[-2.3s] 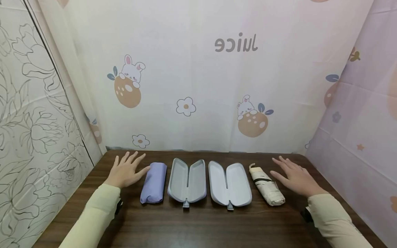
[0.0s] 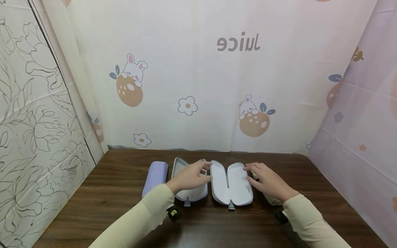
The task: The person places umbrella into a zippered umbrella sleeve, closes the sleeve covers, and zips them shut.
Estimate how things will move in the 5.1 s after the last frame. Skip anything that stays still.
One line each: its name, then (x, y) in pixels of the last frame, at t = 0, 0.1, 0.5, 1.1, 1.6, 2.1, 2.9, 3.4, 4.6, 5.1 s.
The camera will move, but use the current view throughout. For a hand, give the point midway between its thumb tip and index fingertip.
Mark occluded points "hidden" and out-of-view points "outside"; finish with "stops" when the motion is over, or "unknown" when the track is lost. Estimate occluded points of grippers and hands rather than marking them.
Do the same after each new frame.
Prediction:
left hand: (219, 171) (221, 171) (226, 173) (227, 177) (227, 175) (232, 179) stops
right hand: (252, 176) (252, 175) (252, 177) (253, 181) (253, 182) (252, 183) (252, 183) (258, 177) (273, 180) (271, 181)

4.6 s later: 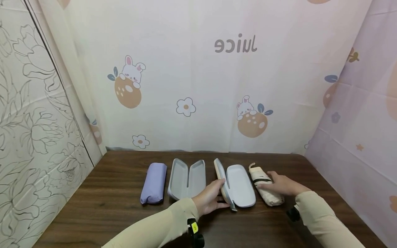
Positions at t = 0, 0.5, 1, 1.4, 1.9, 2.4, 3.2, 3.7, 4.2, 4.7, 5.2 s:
cream folded umbrella: (266, 187) (265, 186) (264, 185) (264, 178) (256, 179) (249, 184) (241, 185) (242, 186) (243, 186) (244, 187) hidden
left hand: (232, 181) (232, 181) (232, 181) (232, 181) (232, 181) (233, 182) (232, 181) (232, 181) (233, 180) (236, 178) (242, 182)
right hand: (271, 181) (269, 181) (268, 176) (270, 170) (260, 170) (253, 174) (248, 175) (248, 176) (249, 178) stops

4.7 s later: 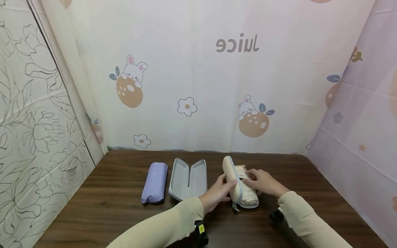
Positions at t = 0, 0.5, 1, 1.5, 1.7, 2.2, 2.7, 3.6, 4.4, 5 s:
left hand: (237, 178) (243, 182) (246, 186) (249, 189) (249, 188) (248, 189) (248, 187) (237, 173) (226, 160) (226, 158)

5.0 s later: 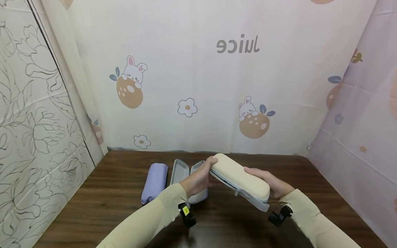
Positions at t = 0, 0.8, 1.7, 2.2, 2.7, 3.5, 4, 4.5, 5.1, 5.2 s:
cream zippered umbrella case: (240, 180) (238, 181) (224, 166) (223, 165) (221, 164) (220, 163) (219, 158) stops
left hand: (227, 159) (227, 162) (213, 155) (213, 154) (212, 154) (212, 150) (225, 168) (229, 170) (226, 167) (227, 167)
right hand: (246, 173) (245, 175) (242, 172) (239, 171) (236, 166) (236, 167) (237, 162) (235, 162) stops

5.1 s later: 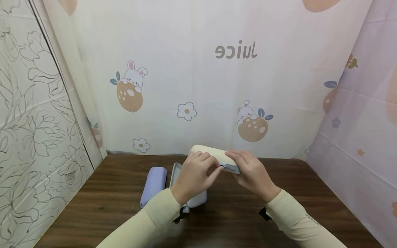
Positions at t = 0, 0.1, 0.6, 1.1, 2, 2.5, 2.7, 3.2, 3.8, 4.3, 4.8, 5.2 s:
cream zippered umbrella case: (216, 159) (216, 159) (216, 160) (217, 159) (219, 159) (222, 158) stops
left hand: (225, 170) (226, 170) (224, 170) (221, 169) (217, 168) (210, 165) (210, 164) (210, 165) (203, 161) (201, 160) (199, 161) (198, 159)

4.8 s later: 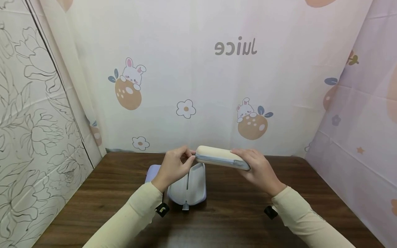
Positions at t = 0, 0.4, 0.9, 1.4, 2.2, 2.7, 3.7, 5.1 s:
cream zippered umbrella case: (223, 157) (223, 157) (224, 156) (222, 158) (220, 158) (219, 158) (215, 158) (213, 154)
left hand: (198, 159) (197, 157) (201, 157) (210, 159) (215, 160) (218, 160) (219, 160) (224, 165)
right hand: (239, 160) (240, 161) (242, 160) (241, 160) (235, 161) (233, 160) (224, 157) (223, 154)

